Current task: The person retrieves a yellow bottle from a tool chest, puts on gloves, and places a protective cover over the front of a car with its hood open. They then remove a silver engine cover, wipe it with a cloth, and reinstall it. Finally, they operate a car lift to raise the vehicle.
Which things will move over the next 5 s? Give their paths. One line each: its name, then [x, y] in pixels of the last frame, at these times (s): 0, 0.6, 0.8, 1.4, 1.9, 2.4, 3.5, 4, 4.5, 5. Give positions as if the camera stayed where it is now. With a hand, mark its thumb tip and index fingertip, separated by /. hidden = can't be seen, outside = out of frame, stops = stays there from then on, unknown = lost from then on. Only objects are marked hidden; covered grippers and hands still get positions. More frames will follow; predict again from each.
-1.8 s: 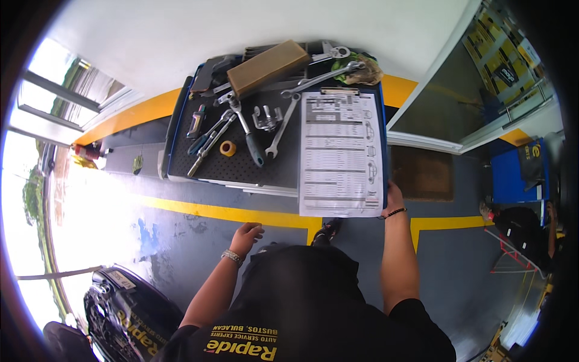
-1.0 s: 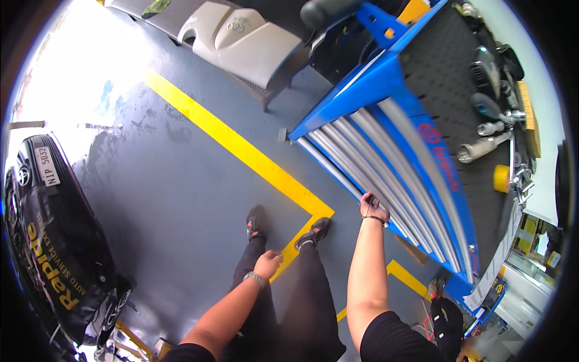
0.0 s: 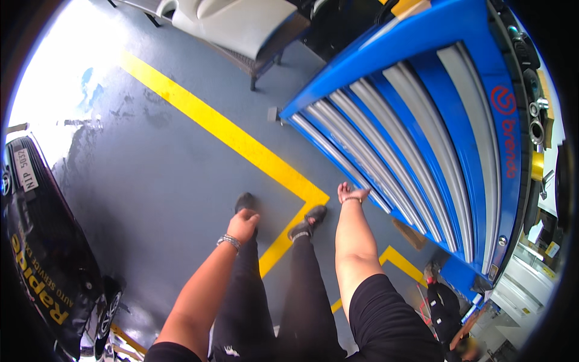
blue tool chest drawer: [342, 163] [318, 190] [301, 195] stops
yellow plastic bottle: hidden [288, 184] [267, 196] [281, 203] [308, 212] [307, 223] [297, 183] [311, 199] [315, 211] [314, 218]
yellow bottle cap: hidden [273, 172] [255, 189] [275, 193] [299, 188] [280, 164] [283, 180] [297, 179] [300, 191] [297, 198]
black and gray work gloves: hidden hidden hidden hidden [305, 204] [293, 199] [283, 212] [286, 211] [289, 224] [289, 231]
left hand: [260, 216]/[258, 216] [278, 199]/[270, 198] [264, 217]/[261, 213] [288, 198]/[272, 182] [302, 190]/[299, 184] [281, 180]/[282, 179] [283, 195]/[280, 175] [304, 187]/[299, 173] [304, 204]/[300, 186] [301, 212]/[298, 190]
right hand: [376, 189]/[358, 184] [317, 219]/[310, 227] [279, 207]/[287, 201] [283, 217]/[289, 199] [306, 226]/[316, 207] [306, 236]/[315, 217] [300, 194]/[309, 173] [311, 203]/[308, 176] [319, 215]/[313, 186] [318, 221]/[308, 199]

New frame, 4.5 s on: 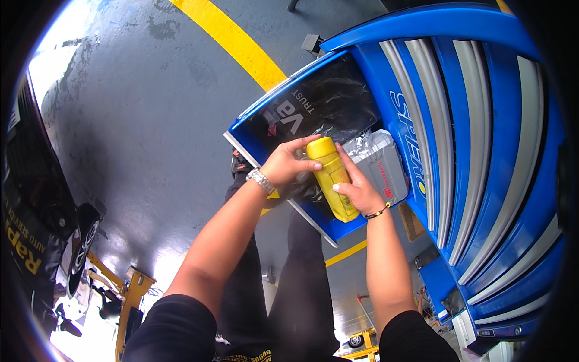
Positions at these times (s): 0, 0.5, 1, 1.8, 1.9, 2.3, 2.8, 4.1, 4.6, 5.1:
blue tool chest drawer: [312, 147] [312, 147] [312, 147] [312, 147] [312, 147] [323, 135] [400, 182] stops
yellow plastic bottle: [334, 181] [333, 193] [336, 202] [334, 200] [333, 204] [299, 122] hidden hidden hidden hidden
yellow bottle cap: [320, 148] [315, 156] [320, 169] [313, 172] [317, 176] [300, 100] hidden hidden hidden hidden
black and gray work gloves: [294, 187] [293, 198] [293, 206] [290, 213] [285, 223] [264, 186] outside hidden hidden outside
left hand: [321, 166]/[320, 140] [316, 177]/[317, 144] [324, 189]/[326, 156] [310, 210]/[311, 162] [308, 213]/[309, 162] [242, 148]/[257, 152] [124, 300]/outside unknown
right hand: [338, 188]/[338, 145] [338, 198]/[327, 160] [344, 201]/[333, 163] [345, 194]/[321, 164] [335, 191]/[317, 161] [295, 194]/[305, 154] outside/[365, 348] unknown

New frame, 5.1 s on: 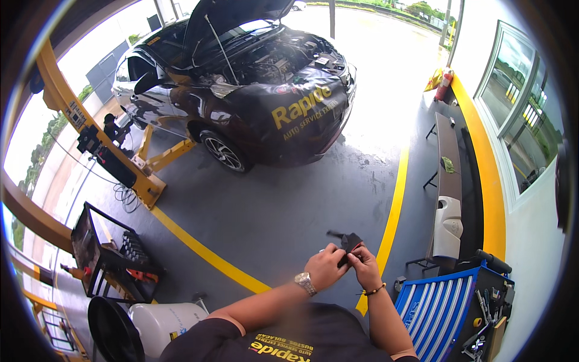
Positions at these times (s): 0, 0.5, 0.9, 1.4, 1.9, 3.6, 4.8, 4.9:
black and gray work gloves: [348, 246] [370, 233] [345, 240] [407, 251] [425, 219] [329, 91] [276, 93] [277, 93]
left hand: [348, 263]/[344, 254] [353, 249]/[352, 239] [345, 240]/[348, 241] [395, 276]/[403, 270] [422, 256]/[429, 242] [323, 92]/[319, 86] [273, 94]/[272, 92] [273, 94]/[272, 93]
right hand: [349, 257]/[349, 257] [358, 252]/[366, 229] [348, 261]/[360, 243] [403, 260]/[408, 252] [439, 226]/[430, 215] [291, 68]/[285, 61] [260, 68]/[260, 70] [262, 68]/[260, 69]

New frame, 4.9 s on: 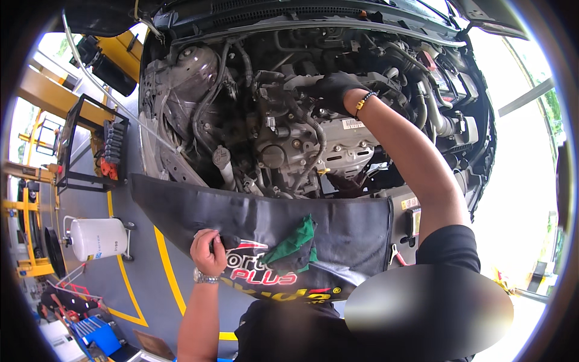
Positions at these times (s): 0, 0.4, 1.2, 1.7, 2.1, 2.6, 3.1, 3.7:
black and gray work gloves: [220, 243] [220, 245] [223, 242] [227, 238] [290, 277] [284, 322] [274, 340] outside
left hand: [215, 236]/[215, 232] [215, 237]/[215, 232] [215, 236]/[216, 232] [217, 234]/[218, 229] [285, 270]/[281, 260] [299, 312]/[305, 310] [273, 331]/[274, 325] [209, 358]/[218, 360]
right hand: [316, 99]/[314, 96] [333, 91]/[327, 82] [328, 113]/[341, 98] [355, 111]/[367, 99] [281, 222]/[286, 216] [293, 284]/[297, 277] [256, 315]/[258, 307] [258, 266]/[261, 256]

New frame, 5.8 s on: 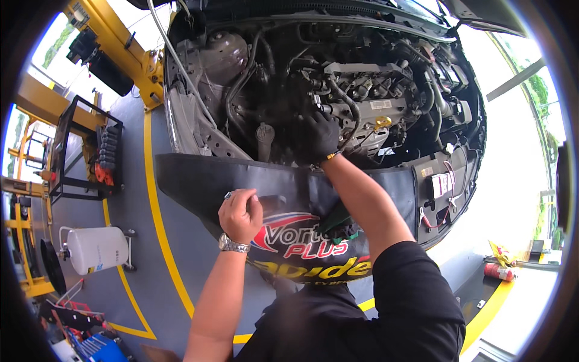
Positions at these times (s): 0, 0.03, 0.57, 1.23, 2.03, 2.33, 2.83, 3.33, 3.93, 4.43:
black and gray work gloves: [258, 206] [258, 208] [261, 202] [268, 204] [268, 208] [267, 207] [267, 208] [270, 206] [267, 209] [264, 201]
right hand: [302, 125]/[305, 119] [302, 126]/[304, 120] [300, 117]/[302, 118] [300, 121]/[303, 119] [302, 131]/[303, 125] [295, 121]/[299, 124] [298, 135]/[297, 132] [294, 128]/[295, 122] [305, 136]/[310, 127] [308, 138]/[305, 126]

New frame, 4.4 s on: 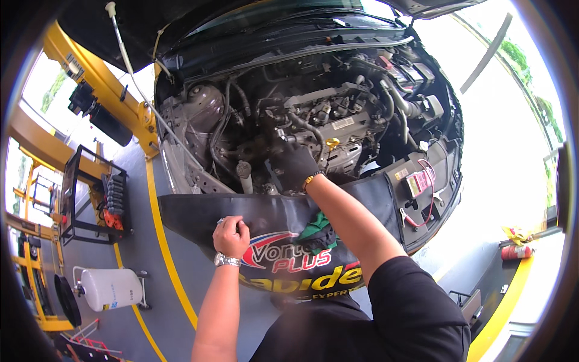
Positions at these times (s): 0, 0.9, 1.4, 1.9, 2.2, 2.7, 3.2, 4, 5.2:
black and gray work gloves: [249, 227] [249, 228] [248, 226] [242, 226] [293, 257] [330, 260] [304, 290] [351, 355] hidden
green and black rag: [318, 231] [318, 231] [318, 231] [318, 231] [326, 234] [366, 257] hidden hidden hidden
red battery tester with clamp leads: [419, 183] [419, 183] [419, 183] [419, 183] [419, 183] [419, 183] [415, 183] outside [485, 318]
left hand: [240, 222]/[240, 219] [241, 222]/[242, 220] [240, 221]/[240, 219] [238, 224]/[236, 219] [294, 263]/[288, 251] [325, 256]/[323, 246] [302, 285]/[297, 280] [353, 352]/[379, 336] [480, 294]/[480, 292]
right hand: [283, 168]/[279, 158] [281, 158]/[278, 149] [283, 161]/[279, 151] [309, 213]/[303, 199] [330, 236]/[328, 231] [379, 234]/[380, 226] [419, 193]/[415, 168] unknown

